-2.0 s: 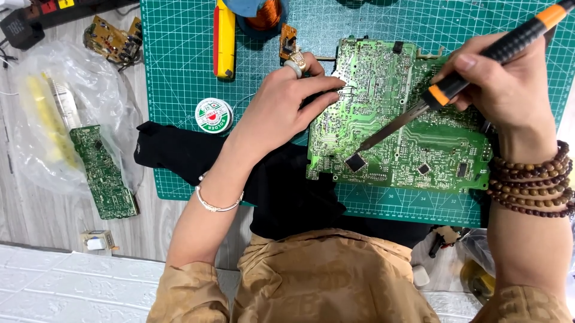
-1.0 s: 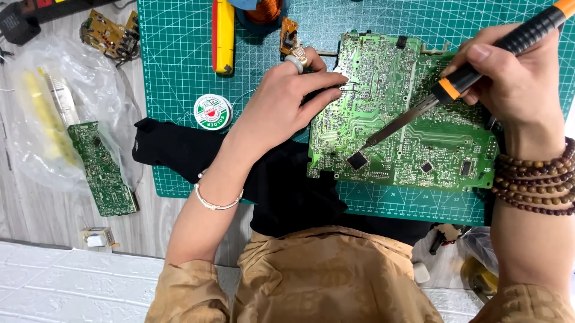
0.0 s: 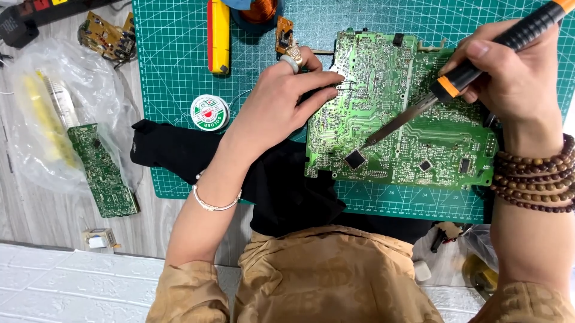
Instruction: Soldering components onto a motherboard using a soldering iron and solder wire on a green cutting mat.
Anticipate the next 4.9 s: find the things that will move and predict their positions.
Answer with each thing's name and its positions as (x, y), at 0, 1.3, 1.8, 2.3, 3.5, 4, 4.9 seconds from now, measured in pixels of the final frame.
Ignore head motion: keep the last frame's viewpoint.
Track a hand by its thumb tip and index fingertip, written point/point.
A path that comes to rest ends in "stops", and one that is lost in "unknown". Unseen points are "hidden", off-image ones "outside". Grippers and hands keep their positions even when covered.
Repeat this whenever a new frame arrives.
right hand: (473, 44)/(460, 58) (470, 43)/(461, 53) (470, 44)/(461, 54) (465, 46)/(458, 59) (461, 46)/(455, 57) stops

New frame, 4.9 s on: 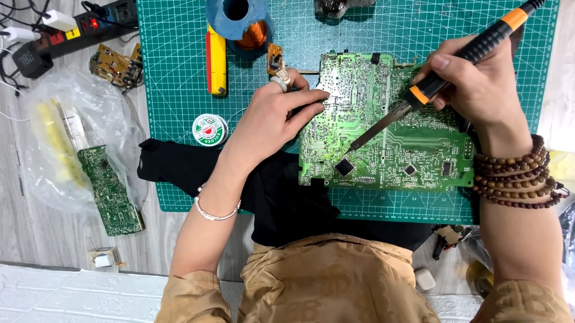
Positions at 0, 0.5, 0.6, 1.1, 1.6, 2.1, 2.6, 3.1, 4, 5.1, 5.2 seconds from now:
black and orange soldering iron: (429, 87) (427, 87) (428, 87) (437, 84) (460, 75) (527, 53) (492, 66) (462, 82) (459, 79) stops
right hand: (436, 59)/(429, 69) (435, 61)/(429, 69) (434, 61)/(429, 69) (446, 56)/(441, 66) (474, 41)/(464, 58) (558, 4)/(536, 33) (504, 23)/(495, 37) (462, 48)/(461, 57) (459, 44)/(455, 53) stops

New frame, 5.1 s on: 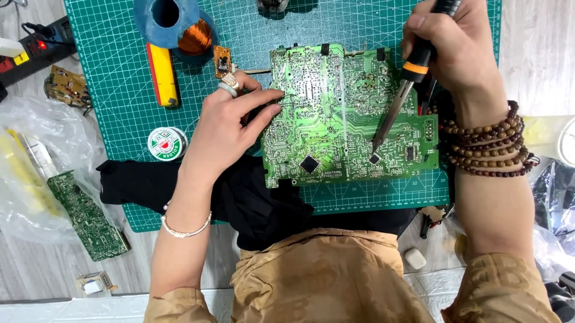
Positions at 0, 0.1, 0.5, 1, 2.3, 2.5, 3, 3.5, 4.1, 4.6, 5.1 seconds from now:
right hand: (415, 19)/(409, 32) (412, 23)/(409, 33) (409, 25)/(407, 35) (412, 23)/(407, 37) (422, 24)/(419, 31) (422, 23)/(421, 30) (420, 20)/(419, 29) (420, 23)/(414, 34) (423, 20)/(420, 28) (427, 17)/(418, 32) (427, 17)/(417, 30)

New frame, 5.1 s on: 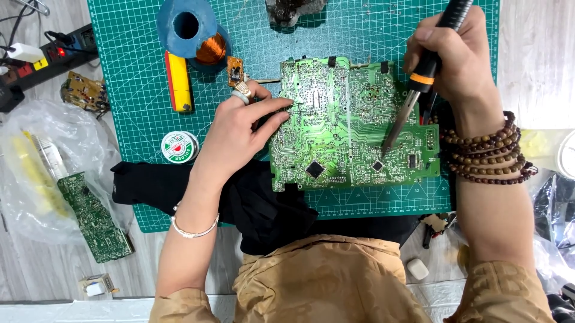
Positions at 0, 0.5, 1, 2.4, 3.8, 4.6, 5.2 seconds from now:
black and orange soldering iron: (427, 68) (426, 70) (425, 69) (450, 32) (465, 9) outside (477, 5)
right hand: (425, 34)/(416, 46) (425, 35)/(415, 47) (422, 36)/(414, 47) outside outside outside outside

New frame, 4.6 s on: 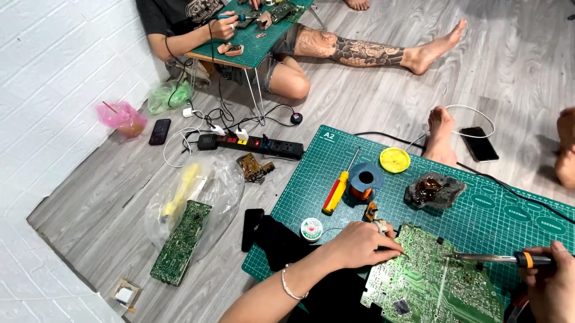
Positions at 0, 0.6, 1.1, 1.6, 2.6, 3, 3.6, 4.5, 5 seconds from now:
black and orange soldering iron: (536, 260) (548, 261) (550, 261) (504, 256) (497, 255) stops
left hand: (395, 254)/(397, 253) (396, 252)/(399, 249) (393, 249)/(395, 242) (397, 244)/(396, 237) (397, 246)/(397, 240) stops
right hand: (559, 246)/(532, 252) outside/(548, 254) (572, 247)/(555, 257) (518, 244)/(508, 248) (509, 244)/(497, 247) stops

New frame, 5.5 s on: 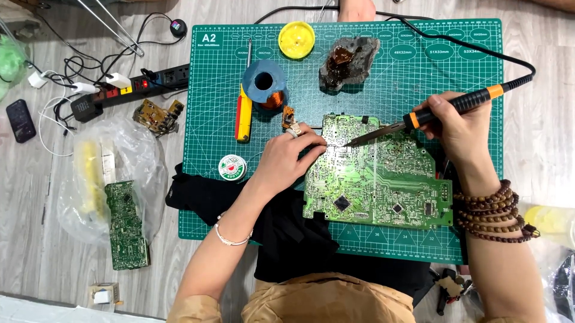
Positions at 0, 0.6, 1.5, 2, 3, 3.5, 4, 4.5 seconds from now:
black and orange soldering iron: (422, 117) (424, 116) (423, 116) (426, 115) (424, 115) (424, 116) (428, 114) (447, 106)
left hand: (323, 150)/(322, 145) (323, 147)/(324, 149) (324, 147)/(325, 148) (323, 146)/(325, 149) (324, 149)/(323, 143) (324, 149)/(324, 143) (325, 148)/(324, 143) (314, 132)/(311, 125)
right hand: (433, 99)/(423, 107) (435, 94)/(425, 108) (433, 96)/(424, 109) (437, 94)/(428, 107) (434, 98)/(424, 106) (435, 99)/(425, 106) (439, 96)/(429, 104) (466, 83)/(451, 97)

